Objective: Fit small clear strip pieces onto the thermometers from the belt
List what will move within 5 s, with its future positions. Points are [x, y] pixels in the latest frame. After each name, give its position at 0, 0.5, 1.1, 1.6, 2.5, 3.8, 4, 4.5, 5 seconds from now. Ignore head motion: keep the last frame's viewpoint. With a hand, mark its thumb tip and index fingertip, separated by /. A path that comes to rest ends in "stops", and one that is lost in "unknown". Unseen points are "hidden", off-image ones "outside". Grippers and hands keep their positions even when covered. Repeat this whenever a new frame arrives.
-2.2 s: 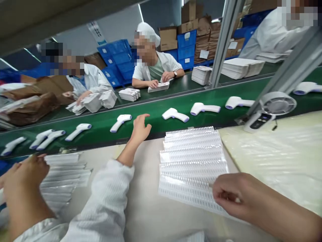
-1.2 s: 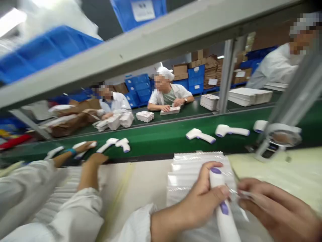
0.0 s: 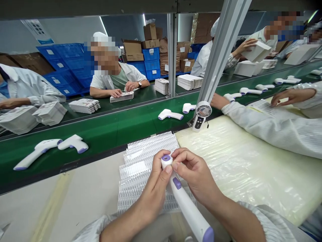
white and purple thermometer: [185, 198] [133, 153] [141, 123] [177, 112] [177, 112] [177, 112] [177, 112] hidden hidden
white and purple thermometer: [38, 152] [38, 152] [63, 141] [88, 147] [159, 199] [152, 180] [134, 145] [149, 123] [185, 110]
white and purple thermometer: hidden hidden hidden hidden [8, 160] [8, 160] [8, 160] [62, 144] [77, 149]
sheet of small clear strips: [151, 202] [151, 202] [151, 202] [156, 208] [159, 200] [159, 200] [159, 200] [159, 200] [158, 203]
left hand: [169, 163]/[170, 155] [126, 138]/[126, 127] [76, 138]/[71, 135] [88, 129]/[83, 119] [158, 169]/[156, 151] [136, 156]/[140, 144] [118, 137]/[117, 127] [75, 138]/[68, 132] unknown
right hand: [169, 164]/[176, 165] [148, 151]/[144, 153] [150, 132]/[149, 128] [165, 187]/[164, 192] [159, 165]/[163, 167] [156, 158]/[156, 159] [143, 148]/[140, 148] [137, 135]/[133, 129] [180, 201]/[171, 195]

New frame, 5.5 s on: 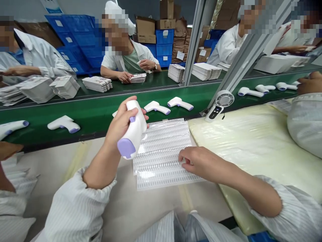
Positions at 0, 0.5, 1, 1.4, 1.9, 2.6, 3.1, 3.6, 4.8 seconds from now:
white and purple thermometer: [132, 129] [154, 138] [180, 162] [182, 161] [183, 162] [145, 114] [196, 97] stops
white and purple thermometer: [11, 128] [11, 128] [11, 128] [11, 128] [11, 128] [11, 128] [11, 128] hidden [144, 134]
sheet of small clear strips: [174, 175] [170, 174] [170, 177] [170, 177] [170, 177] [170, 177] [170, 177] [173, 183] [176, 177]
left hand: [139, 108]/[135, 99] [157, 121]/[151, 109] [177, 141]/[171, 128] [174, 140]/[171, 128] [172, 132]/[172, 129] [123, 103]/[123, 93] [86, 90]/[66, 78] [91, 97]/[72, 85] [148, 118]/[141, 104]
right hand: [185, 163]/[181, 166] [186, 168]/[187, 171] [174, 134]/[176, 138] [174, 134]/[176, 140] [174, 133]/[177, 138] [149, 125]/[147, 117] [159, 146]/[160, 131] [191, 172]/[181, 146] [186, 167]/[186, 172]

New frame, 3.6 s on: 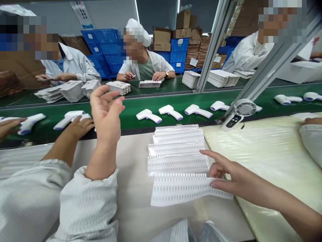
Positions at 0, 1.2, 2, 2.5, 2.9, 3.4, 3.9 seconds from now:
white and purple thermometer: hidden [168, 136] [213, 177] [218, 174] [200, 159] [168, 107] [186, 107]
white and purple thermometer: hidden [120, 112] [120, 112] [120, 112] [120, 112] [122, 114] [130, 110]
sheet of small clear strips: [190, 189] [193, 183] [190, 180] stops
left hand: [125, 100]/[111, 90] [170, 122]/[163, 108] [199, 153]/[197, 140] [198, 144]/[197, 142] [185, 133]/[186, 127] [134, 102]/[131, 99] [135, 100]/[133, 98]
right hand: [210, 180]/[198, 152] [203, 175]/[204, 179] [199, 146]/[202, 153] [198, 146]/[201, 150] [197, 139]/[193, 141] [174, 115]/[173, 109] [196, 166]/[196, 167]

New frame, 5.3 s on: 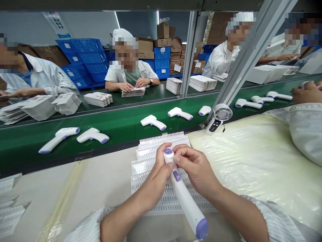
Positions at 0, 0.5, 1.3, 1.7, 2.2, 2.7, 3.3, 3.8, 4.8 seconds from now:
white and purple thermometer: [184, 192] [184, 190] [142, 124] [198, 113] stops
white and purple thermometer: [59, 138] [59, 138] [83, 130] [88, 125] [138, 173] [176, 210] [184, 202] [185, 201] [186, 204]
left hand: [173, 160]/[171, 145] [172, 154]/[172, 146] [101, 121]/[97, 117] [96, 116]/[86, 106] [147, 142]/[139, 122] [174, 170]/[170, 150] [172, 161]/[171, 150] [170, 159]/[171, 153] [172, 164]/[171, 151]
right hand: [173, 158]/[175, 162] [172, 155]/[175, 159] [151, 129]/[147, 123] [170, 164]/[169, 167] [185, 191]/[183, 199] [174, 159]/[177, 162] [172, 161]/[176, 165] stops

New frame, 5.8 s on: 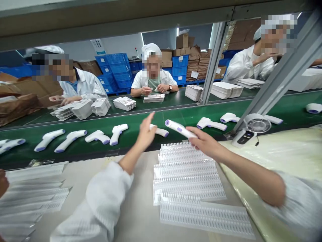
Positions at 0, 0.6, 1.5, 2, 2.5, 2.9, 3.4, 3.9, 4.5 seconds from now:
white and purple thermometer: [180, 129] [226, 119] [226, 119] [226, 119] [226, 119] [226, 119] [226, 119] [226, 119] hidden
white and purple thermometer: [118, 133] [134, 129] [201, 200] [235, 213] [237, 212] [224, 205] [177, 125] [230, 122] [230, 122]
white and purple thermometer: [70, 140] [70, 140] [70, 140] [70, 140] [70, 140] [70, 140] [123, 130] [136, 135] [197, 196]
left hand: [155, 126]/[152, 114] [145, 130]/[142, 125] [186, 155]/[177, 139] [204, 178]/[198, 158] [202, 167]/[198, 157] [194, 160]/[192, 150] [136, 118]/[135, 118] [145, 126]/[137, 113] [199, 168]/[189, 149]
right hand: [189, 139]/[183, 131] [203, 184]/[203, 190] [210, 213]/[210, 217] [204, 169]/[207, 174] [204, 168]/[207, 173] [205, 161]/[202, 160] [184, 131]/[181, 124] [205, 199]/[205, 204] [212, 178]/[214, 182]

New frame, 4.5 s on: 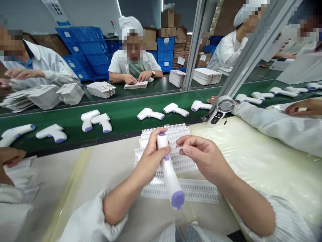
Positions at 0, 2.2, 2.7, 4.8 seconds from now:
white and purple thermometer: [170, 169] [159, 112] stops
white and purple thermometer: [90, 119] [115, 115] [140, 152] [152, 115]
left hand: [172, 146]/[165, 131] [119, 101]/[126, 106] [148, 128]/[144, 116] [139, 108]/[140, 101]
right hand: [180, 152]/[182, 156] [179, 168]/[180, 171] [179, 181]/[179, 187] [165, 125]/[162, 123]

